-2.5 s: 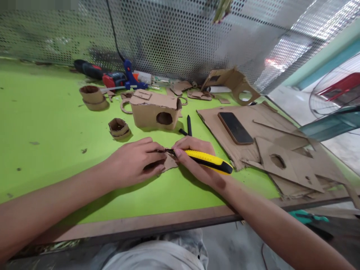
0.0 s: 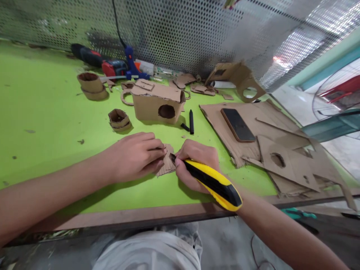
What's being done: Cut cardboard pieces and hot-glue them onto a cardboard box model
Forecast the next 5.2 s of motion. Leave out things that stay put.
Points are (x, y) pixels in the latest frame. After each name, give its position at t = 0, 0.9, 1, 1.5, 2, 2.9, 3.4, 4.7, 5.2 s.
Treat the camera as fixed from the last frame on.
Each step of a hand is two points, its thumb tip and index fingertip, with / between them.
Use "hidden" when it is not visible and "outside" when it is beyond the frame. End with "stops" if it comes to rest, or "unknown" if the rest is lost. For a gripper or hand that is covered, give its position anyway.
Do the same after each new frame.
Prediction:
yellow and black utility knife: (207, 180) (206, 155) (205, 152) (206, 149) (206, 149) (197, 148) (203, 143) (208, 152) (213, 140)
left hand: (164, 160)/(164, 156) (162, 158)/(165, 155) (161, 158)/(165, 155) (159, 156)/(165, 155) (159, 156)/(167, 155) (162, 165)/(164, 153) (169, 165)/(166, 154) (169, 167)/(170, 155) (166, 159)/(167, 153)
right hand: (175, 158)/(182, 166) (178, 145)/(180, 149) (176, 146)/(178, 146) (177, 150)/(176, 146) (180, 148)/(179, 149) (174, 148)/(171, 144) (170, 146)/(171, 145) (178, 149)/(174, 150) (181, 138)/(180, 141)

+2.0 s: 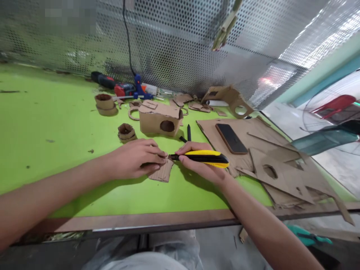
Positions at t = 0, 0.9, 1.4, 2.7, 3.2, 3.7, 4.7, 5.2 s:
yellow and black utility knife: (201, 157) (193, 158) (198, 153) (203, 162) (207, 150) (204, 155) (200, 156) (203, 164)
left hand: (159, 164)/(166, 164) (162, 172)/(164, 162) (168, 172)/(165, 163) (168, 175)/(169, 164) (166, 167)/(166, 161) (162, 165)/(164, 165) (161, 160)/(166, 158) (164, 162)/(167, 160)
right hand: (177, 157)/(177, 158) (173, 157)/(170, 154) (169, 156)/(170, 155) (176, 158)/(173, 159) (179, 148)/(178, 151) (174, 151)/(175, 156) (170, 152)/(170, 154) (173, 155)/(174, 159)

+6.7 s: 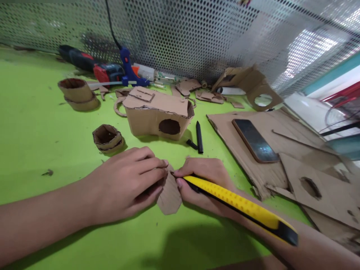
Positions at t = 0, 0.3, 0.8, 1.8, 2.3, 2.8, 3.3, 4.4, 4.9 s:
yellow and black utility knife: (231, 201) (243, 198) (229, 198) (255, 206) (262, 212) (252, 209) (233, 182) (229, 199) (233, 200)
small rounded cardboard piece with pen marks: (169, 192) (172, 192) (170, 194) (174, 199) (176, 199) (175, 192) (169, 180) (162, 190) (163, 188)
left hand: (162, 182)/(169, 177) (163, 184)/(170, 178) (163, 183)/(170, 178) (169, 195)/(179, 187) (170, 194)/(180, 188) (167, 192)/(175, 184) (162, 183)/(163, 169) (172, 176)/(166, 184) (175, 181)/(163, 189)
right hand: (179, 178)/(177, 182) (184, 178)/(183, 182) (175, 179)/(173, 181) (190, 186)/(193, 194) (194, 185)/(198, 194) (194, 184)/(198, 197) (186, 158)/(184, 151) (172, 186)/(185, 166) (177, 176)/(191, 163)

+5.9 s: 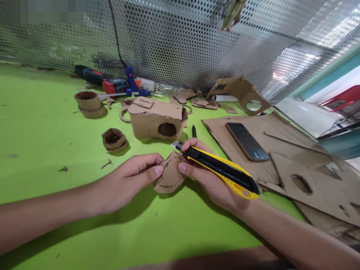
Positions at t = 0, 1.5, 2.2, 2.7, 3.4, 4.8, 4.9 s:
yellow and black utility knife: (218, 167) (217, 185) (202, 197) (199, 195) (203, 201) (208, 189) (208, 193)
left hand: (169, 168)/(166, 180) (159, 187)/(175, 194) (159, 188)/(177, 199) (159, 181)/(167, 179) (162, 179)/(165, 178) (152, 166)/(164, 167) (152, 167)/(163, 168)
right hand: (176, 165)/(185, 152) (173, 175)/(172, 167) (173, 193)/(170, 179) (176, 183)/(169, 181) (181, 180)/(174, 181) (171, 175)/(165, 169) (171, 176)/(165, 170)

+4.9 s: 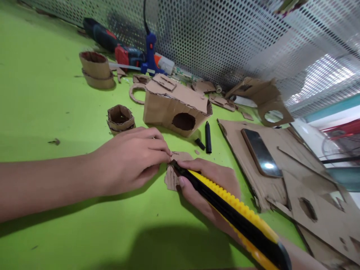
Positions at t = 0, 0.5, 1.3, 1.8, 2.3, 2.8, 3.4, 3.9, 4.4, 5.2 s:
yellow and black utility knife: (228, 208) (235, 218) (235, 210) (229, 206) (239, 211) (257, 192) (249, 182) (236, 192) (241, 203) (226, 208)
left hand: (159, 160)/(170, 163) (161, 161)/(169, 163) (159, 162)/(169, 165) (163, 161)/(167, 166) (165, 166)/(166, 165) (163, 164)/(173, 163) (158, 173)/(173, 180) (160, 173)/(172, 179) (159, 171)/(167, 178) (159, 173)/(167, 178)
right hand: (181, 175)/(176, 168) (187, 184)/(181, 183) (187, 177)/(180, 174) (182, 176)/(176, 169) (189, 182)/(183, 180) (201, 161)/(200, 155) (197, 163)/(191, 163) (187, 171)/(188, 164) (190, 174)/(191, 173) (181, 178)/(181, 173)

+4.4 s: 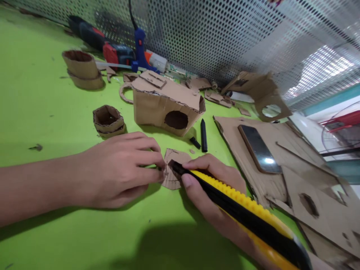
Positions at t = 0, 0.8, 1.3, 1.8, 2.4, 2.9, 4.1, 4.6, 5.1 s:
yellow and black utility knife: (236, 205) (221, 210) (225, 220) (226, 207) (217, 207) hidden (234, 200) (241, 210) (237, 210)
right hand: (183, 175)/(183, 174) (175, 180)/(174, 174) (180, 186)/(175, 185) (183, 171)/(177, 168) (176, 173)/(176, 167) unknown

